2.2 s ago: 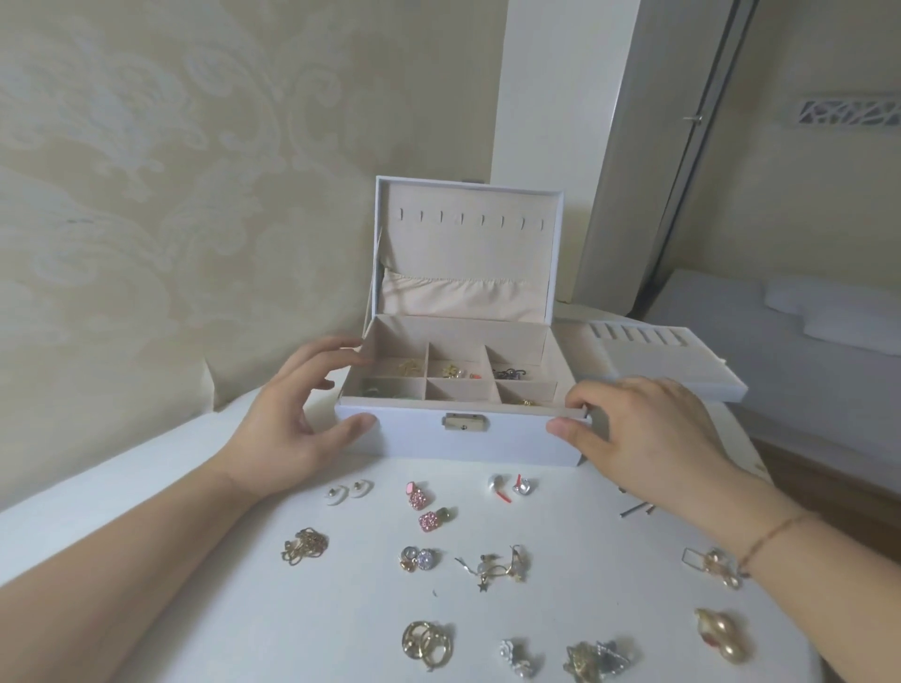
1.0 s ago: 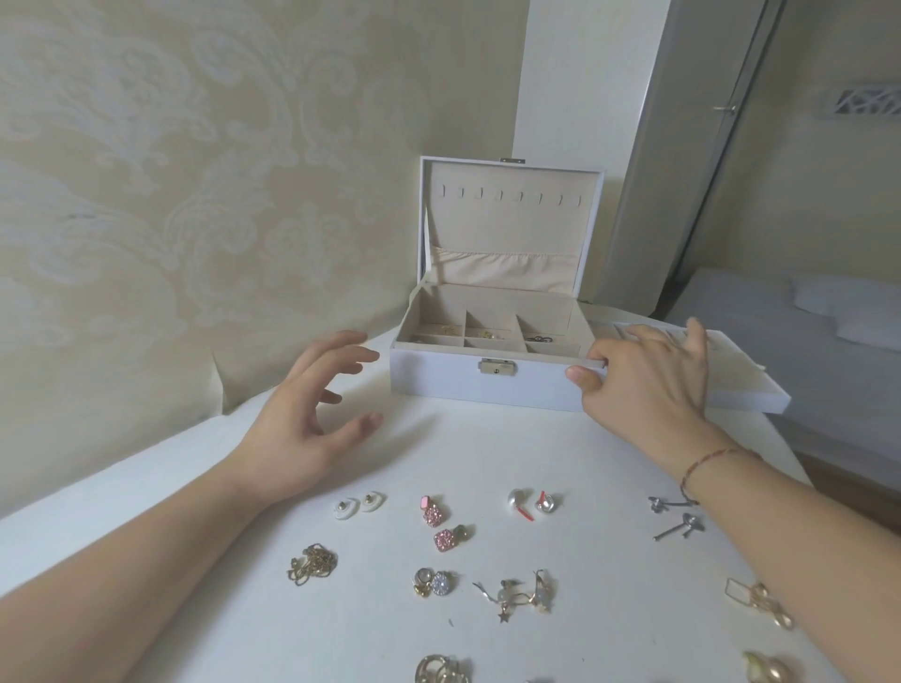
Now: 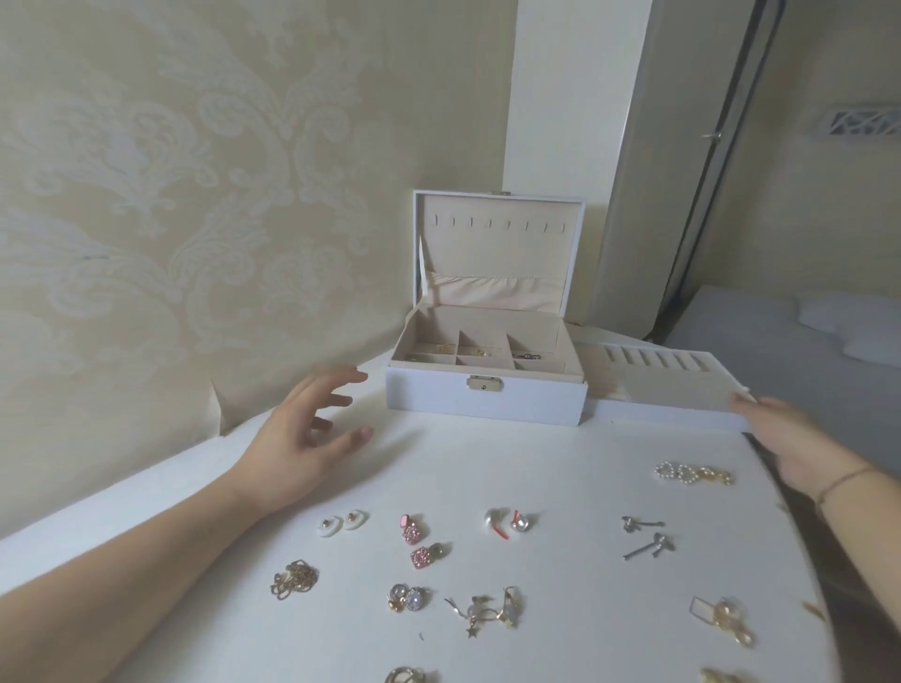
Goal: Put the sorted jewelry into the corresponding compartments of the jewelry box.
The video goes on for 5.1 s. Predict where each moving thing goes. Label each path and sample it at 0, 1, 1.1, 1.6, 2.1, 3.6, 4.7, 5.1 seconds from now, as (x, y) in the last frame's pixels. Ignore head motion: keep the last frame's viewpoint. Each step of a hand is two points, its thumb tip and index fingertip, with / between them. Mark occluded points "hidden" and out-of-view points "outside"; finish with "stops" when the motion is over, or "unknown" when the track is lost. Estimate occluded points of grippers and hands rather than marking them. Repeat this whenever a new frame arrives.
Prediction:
white jewelry box: (489, 332) (539, 312) (537, 310) (526, 305) stops
white compartment tray: (659, 382) (766, 368) (752, 375) (570, 422) (519, 437) stops
beige tray cover flap: (679, 387) (814, 373) (793, 377) (593, 419) (548, 440) (400, 438) stops
silver and red earrings: (508, 522) (508, 522) (508, 522) (508, 522) (508, 522) (529, 440) (578, 396) (572, 399)
left hand: (367, 430)/(367, 379) (472, 347)/(453, 338) (472, 345)/(453, 334) (458, 380)/(448, 366) (459, 463)/(451, 420) (361, 374)/(363, 391) (360, 375)/(365, 384) (367, 384)/(371, 389)
right hand: (724, 398)/(727, 402) outside/(875, 393) outside/(855, 395) (662, 436)/(661, 415) (623, 426)/(640, 447) (527, 443)/(519, 442) (582, 391)/(573, 382) (564, 384)/(549, 377)

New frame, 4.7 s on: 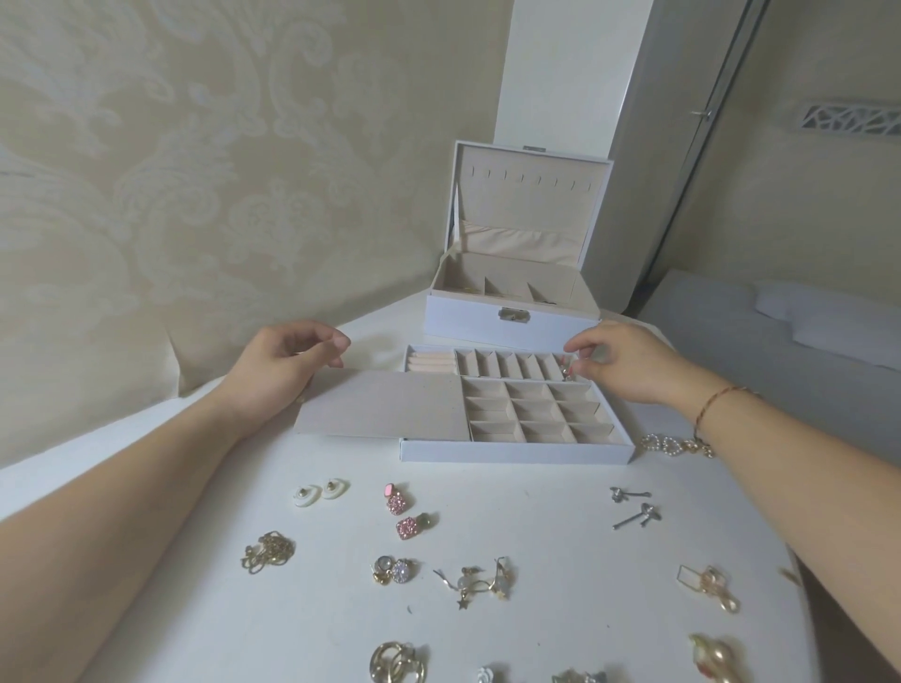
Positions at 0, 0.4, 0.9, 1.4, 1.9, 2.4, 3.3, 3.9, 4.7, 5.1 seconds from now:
pink rhinestone earrings: (404, 513) (404, 513) (410, 525) (459, 530) (577, 399) (577, 392) (569, 396) stops
pearl heart earrings: (663, 445) (663, 445) (663, 445) (663, 445) (663, 445) (663, 445) (656, 434) (516, 390) (529, 392) (529, 392)
small gold earrings: (698, 448) (698, 448) (698, 448) (698, 448) hidden hidden hidden hidden (688, 445) (633, 399)
right hand: (572, 363)/(563, 353) (558, 354)/(544, 345) (405, 529)/(371, 517) (465, 529)/(446, 533) (573, 406)/(574, 393) (569, 390)/(573, 384) (654, 446)/(643, 435) (517, 391)/(506, 383) (691, 457)/(673, 444) (633, 406)/(631, 401)

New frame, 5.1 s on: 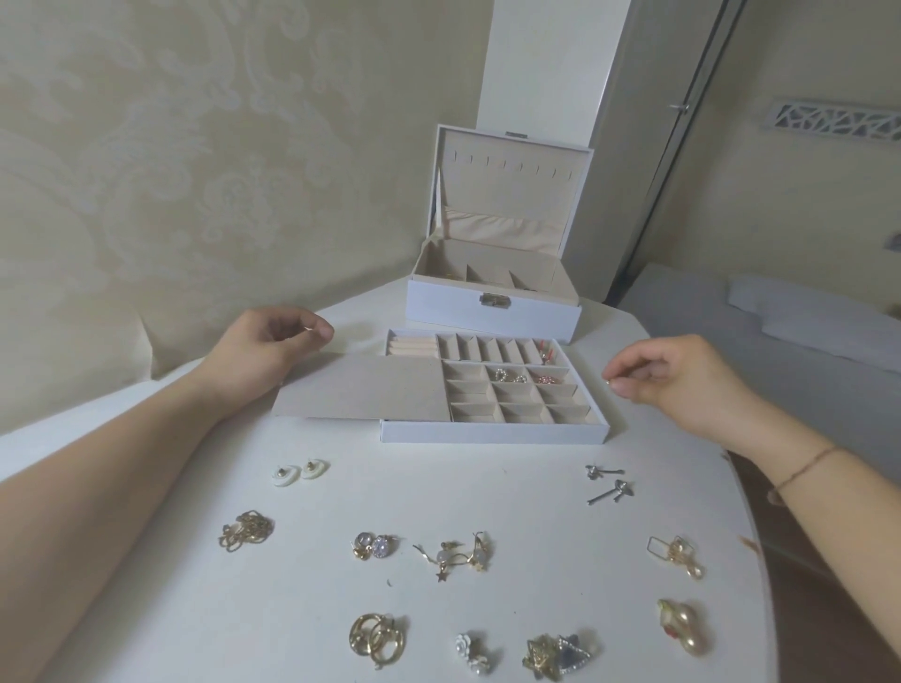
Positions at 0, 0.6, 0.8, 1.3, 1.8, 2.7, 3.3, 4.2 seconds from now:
small gold earrings: (610, 382) (527, 355) hidden hidden hidden hidden hidden hidden
right hand: (610, 388)/(607, 383) (531, 331)/(521, 335) (554, 326)/(537, 328) (546, 358)/(543, 353) (546, 355)/(540, 349) (543, 357)/(544, 352) (553, 345)/(545, 335) (361, 546)/(360, 540)

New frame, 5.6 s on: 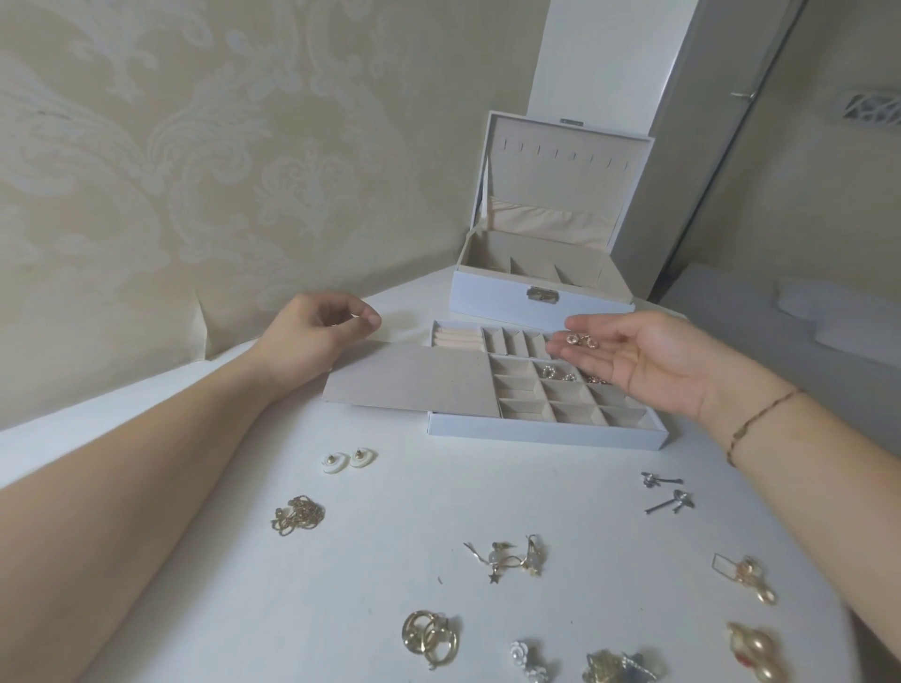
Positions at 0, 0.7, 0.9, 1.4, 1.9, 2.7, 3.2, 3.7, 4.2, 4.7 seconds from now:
round crystal stud earrings: (581, 341) (510, 358) (513, 359) hidden hidden hidden hidden hidden hidden hidden
white oval earrings: (348, 459) (348, 459) (348, 459) (348, 459) (347, 479) (564, 348) (556, 350) hidden hidden hidden
right hand: (585, 336)/(562, 329) (511, 359)/(493, 359) (518, 364)/(496, 357) (447, 367)/(429, 366) (349, 465)/(337, 473) (569, 336)/(559, 339) (554, 338)/(548, 340) (560, 340)/(551, 344) (600, 387)/(586, 378) (668, 504)/(656, 502)

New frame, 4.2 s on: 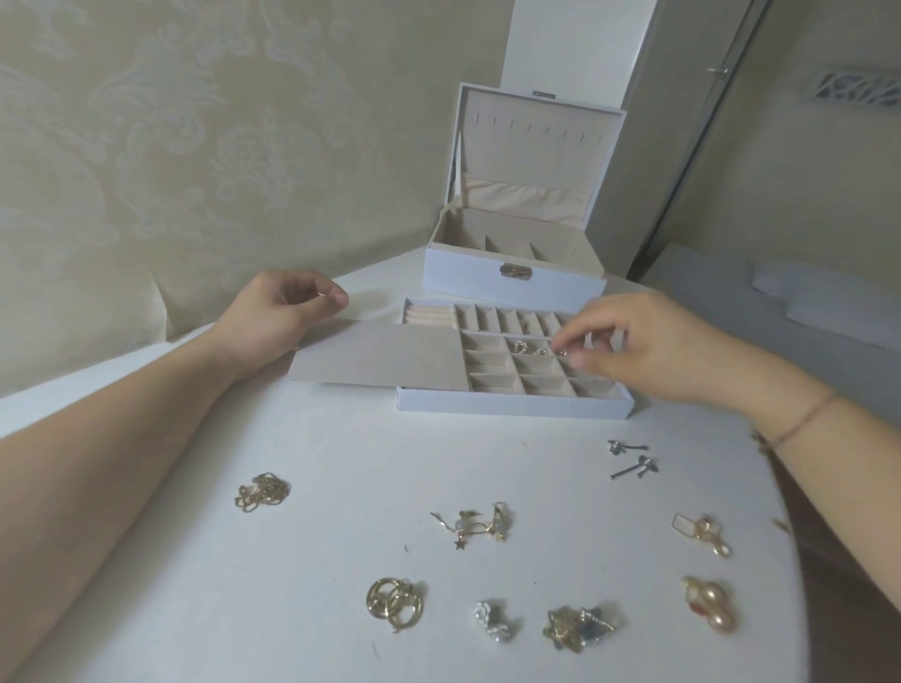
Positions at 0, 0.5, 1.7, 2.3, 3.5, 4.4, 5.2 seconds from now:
silver bar earrings: (633, 458) (628, 460) hidden (488, 367) stops
gold chain jewelry: (262, 491) (262, 491) (262, 491) (262, 491) (265, 511) (534, 358) (532, 367)
right hand: (567, 359)/(553, 350) (633, 469)/(620, 468) (514, 353)/(489, 366) (516, 337)/(492, 335) (277, 495)/(253, 501) (540, 359)/(531, 358) (490, 526)/(478, 527)

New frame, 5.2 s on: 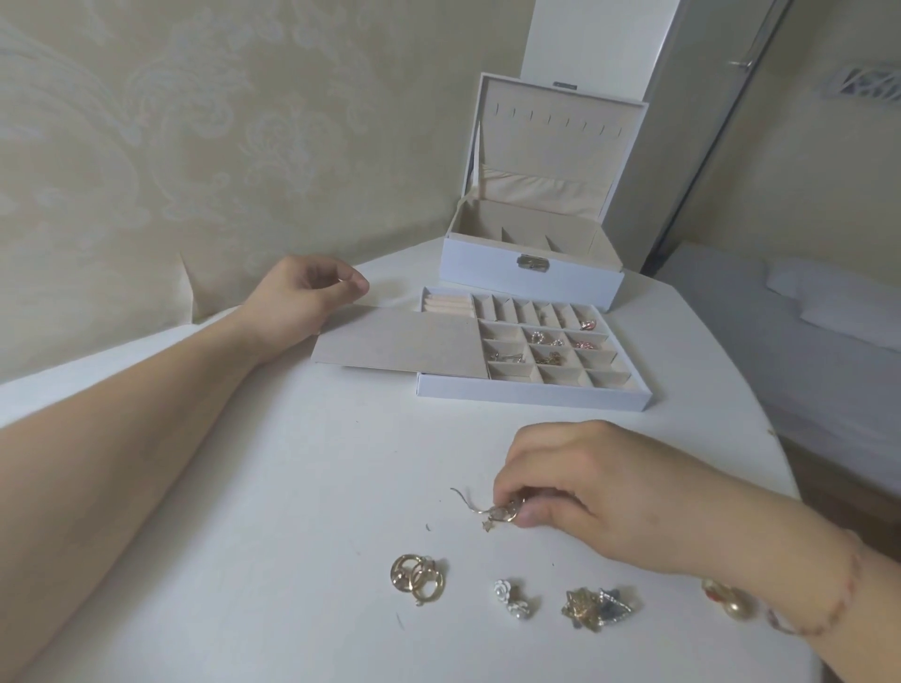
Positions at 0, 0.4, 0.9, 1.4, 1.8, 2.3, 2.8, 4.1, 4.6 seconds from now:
gold star dangle earrings: (497, 513) (586, 415) (599, 361) (599, 366) (596, 362) (593, 365) (594, 366) (606, 363) (606, 363)
gold rectangle pearl earrings: (717, 523) (717, 523) (717, 523) (717, 523) (717, 523) (717, 523) (717, 523) (690, 511) (696, 513)
right hand: (510, 508)/(498, 509) (593, 413)/(587, 410) (605, 364)/(596, 359) (595, 362)/(571, 338) (598, 353)/(581, 344) (599, 361)/(583, 361) (605, 363)/(579, 357) (700, 522)/(686, 509) (706, 512)/(716, 518)

